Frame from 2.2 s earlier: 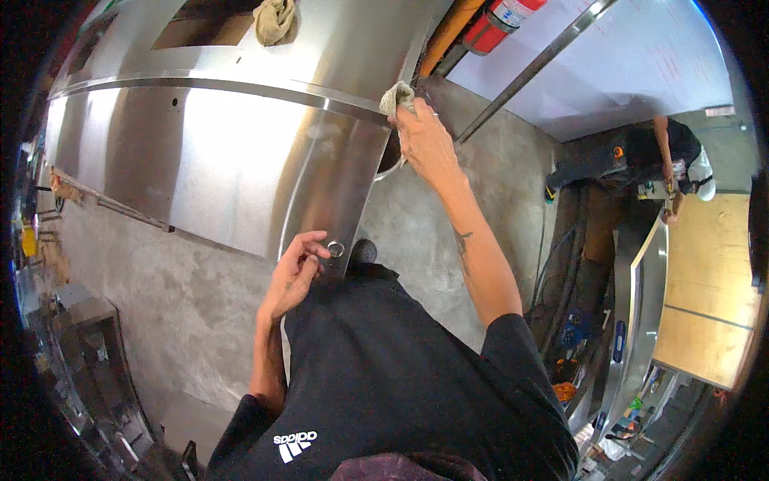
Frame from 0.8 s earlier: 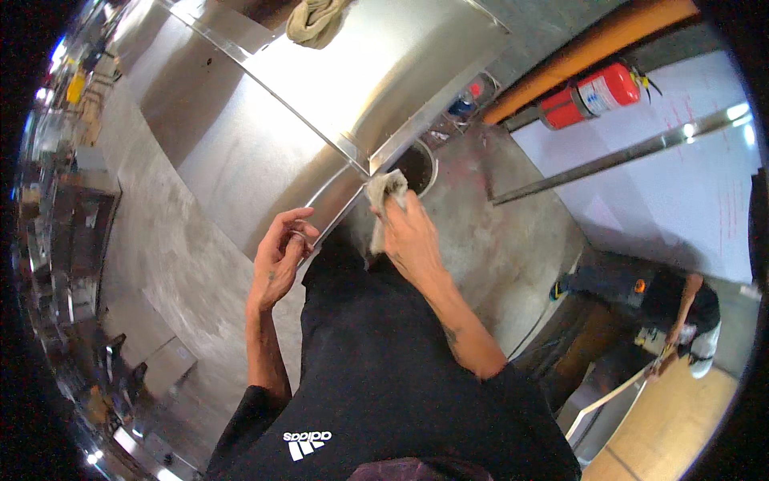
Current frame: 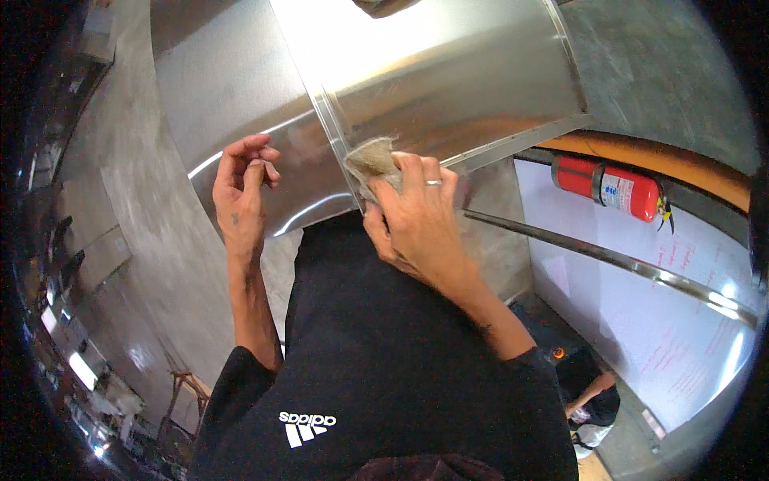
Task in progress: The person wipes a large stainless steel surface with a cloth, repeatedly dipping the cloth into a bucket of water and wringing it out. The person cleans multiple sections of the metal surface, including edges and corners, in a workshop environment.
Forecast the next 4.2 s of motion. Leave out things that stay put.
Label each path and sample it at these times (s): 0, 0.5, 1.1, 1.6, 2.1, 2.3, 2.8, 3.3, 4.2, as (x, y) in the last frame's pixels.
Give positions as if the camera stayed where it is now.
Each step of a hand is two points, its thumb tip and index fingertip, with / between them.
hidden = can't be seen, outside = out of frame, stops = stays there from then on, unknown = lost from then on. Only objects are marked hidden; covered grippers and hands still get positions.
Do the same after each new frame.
small gray-beige wiping cloth: (374, 165) (400, 157) (384, 171) (470, 137) (377, 180) (493, 129) (385, 173) (570, 109) (418, 160)
left hand: (257, 158)/(266, 138) (243, 180)/(243, 160) (294, 269)/(296, 270) (311, 276)/(315, 275) (312, 278)/(314, 273) (309, 265)/(310, 259) (310, 281)/(313, 279) (305, 262)/(308, 263) (308, 270)/(309, 273)
right hand: (378, 209)/(379, 182) (403, 198)/(401, 173) (390, 209)/(385, 186) (468, 171)/(475, 150) (382, 213)/(385, 190) (484, 161)/(495, 143) (401, 202)/(410, 186) (556, 130)/(565, 121) (422, 192)/(432, 178)

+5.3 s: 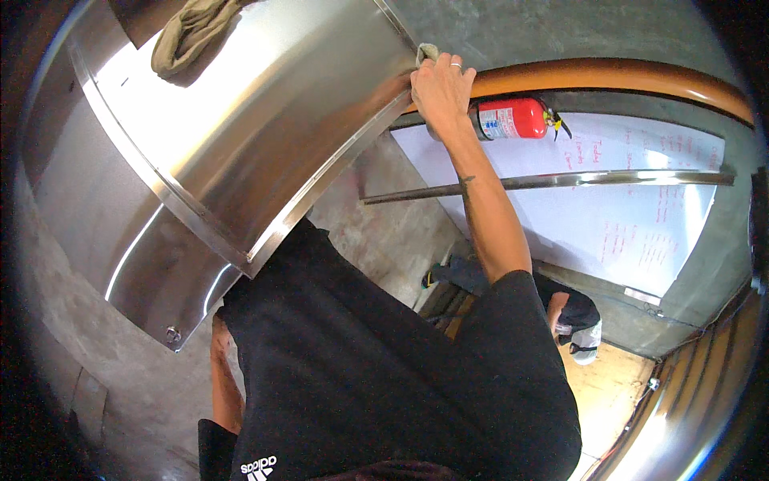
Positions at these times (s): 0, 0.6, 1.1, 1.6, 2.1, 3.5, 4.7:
small gray-beige wiping cloth: (427, 55) (431, 59) (429, 58) (469, 91) (442, 67) (396, 143) (243, 343)
right hand: (421, 74)/(430, 73) (422, 79)/(432, 78) (422, 70)/(433, 71) (495, 72)/(484, 75) (432, 68)/(445, 69) (395, 138)/(393, 130) (246, 338)/(240, 326)

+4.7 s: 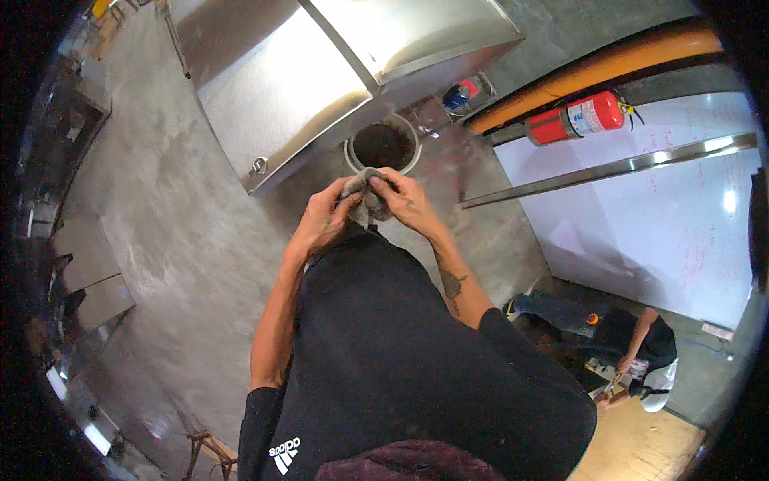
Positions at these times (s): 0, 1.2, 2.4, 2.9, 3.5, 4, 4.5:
small gray-beige wiping cloth: (365, 195) (402, 166) (401, 110) (400, 120) (270, 189) (177, 236) (150, 160)
left hand: (358, 199)/(357, 179) (390, 147)/(385, 144) (263, 244)/(256, 237) (263, 268)/(257, 261) (230, 234)/(232, 223) (171, 239)/(177, 223) (132, 143)/(135, 142)
right hand: (373, 184)/(370, 177) (411, 139)/(400, 142) (391, 102)/(389, 107) (394, 115)/(397, 114) (260, 204)/(263, 189) (180, 236)/(179, 220) (164, 166)/(173, 148)

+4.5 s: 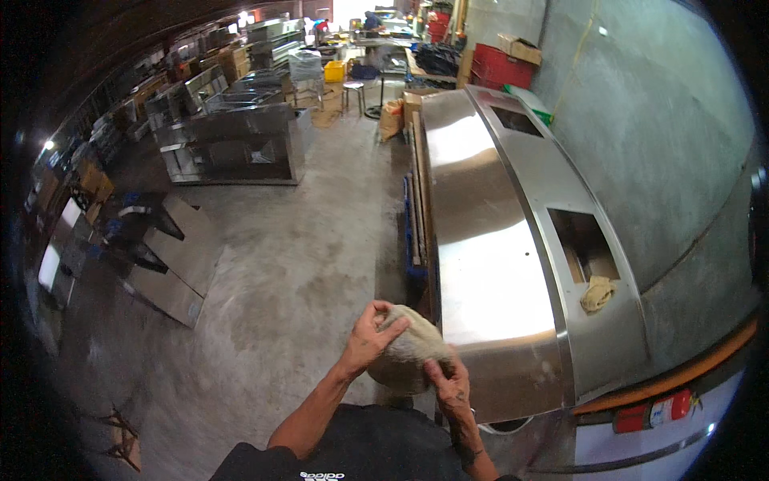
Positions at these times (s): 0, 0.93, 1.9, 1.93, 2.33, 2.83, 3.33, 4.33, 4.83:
small gray-beige wiping cloth: (408, 346) (554, 405) (550, 419) (548, 417) (488, 348) (493, 318) (551, 331) (489, 264) (477, 262)
left hand: (407, 323)/(399, 317) (400, 334)/(405, 337) (378, 330)/(384, 332) (378, 330)/(383, 332) (478, 348)/(495, 332) (507, 302)/(508, 301) (461, 300)/(468, 309) (480, 258)/(497, 248) (485, 240)/(487, 236)
right hand: (423, 365)/(428, 350) (544, 404)/(552, 405) (553, 413)/(552, 415) (551, 410)/(551, 412) (489, 359)/(493, 357) (497, 327)/(501, 333) (542, 333)/(553, 333) (492, 261)/(499, 264) (468, 279)/(474, 280)

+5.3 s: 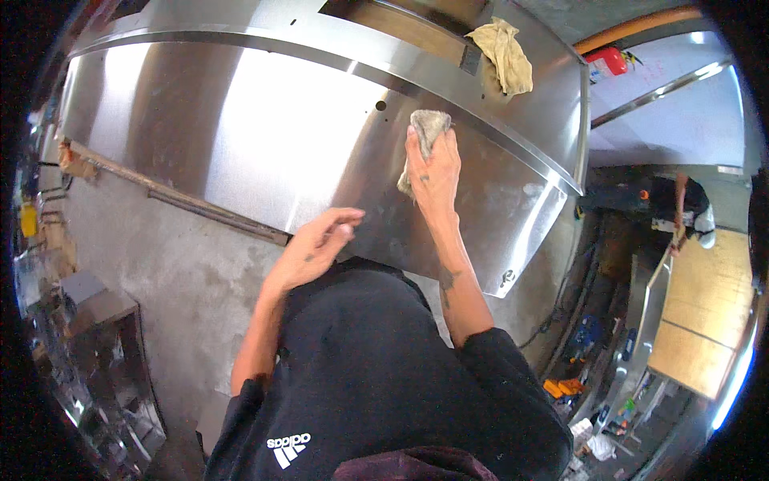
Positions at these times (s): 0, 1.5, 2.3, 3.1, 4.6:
small gray-beige wiping cloth: (427, 132) (287, 166) (248, 219) (313, 70) (160, 149)
left hand: (348, 228)/(358, 215) (236, 206)/(244, 183) (218, 196)/(219, 185) (183, 195)/(196, 184) (141, 143)/(151, 126)
right hand: (410, 135)/(419, 128) (280, 171)/(288, 158) (268, 242)/(269, 213) (299, 79)/(312, 72) (166, 140)/(181, 128)

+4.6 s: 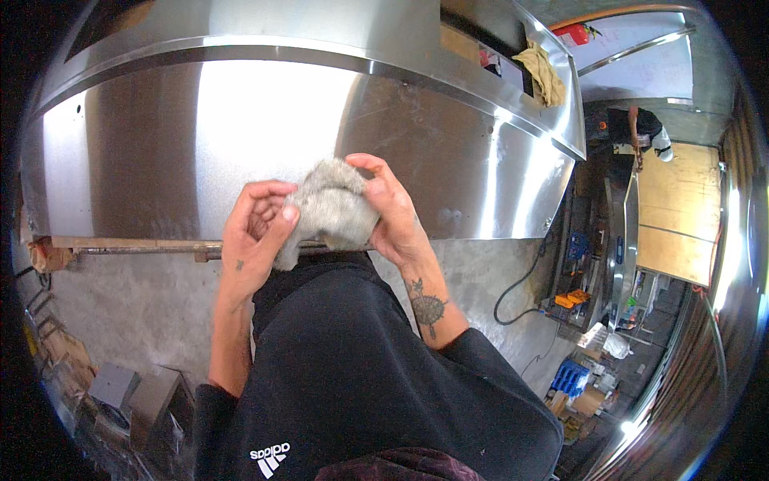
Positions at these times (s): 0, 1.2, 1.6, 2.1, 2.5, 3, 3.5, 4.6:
small gray-beige wiping cloth: (329, 209) (408, 99) (387, 90) (413, 98) (310, 129) (303, 63) (151, 194) (104, 216)
left hand: (293, 209)/(286, 182) (350, 235)/(361, 220) (334, 254)/(341, 237) (319, 258)/(329, 235) (283, 278)/(290, 255) (195, 313)/(197, 296) (147, 269)/(149, 249) (80, 192)/(82, 179)
right hand: (345, 197)/(334, 176) (400, 102)/(407, 93) (388, 97)/(393, 88) (407, 101)/(409, 92) (305, 138)/(309, 120) (292, 77)/(298, 68) (147, 209)/(155, 192) (102, 242)/(122, 205)

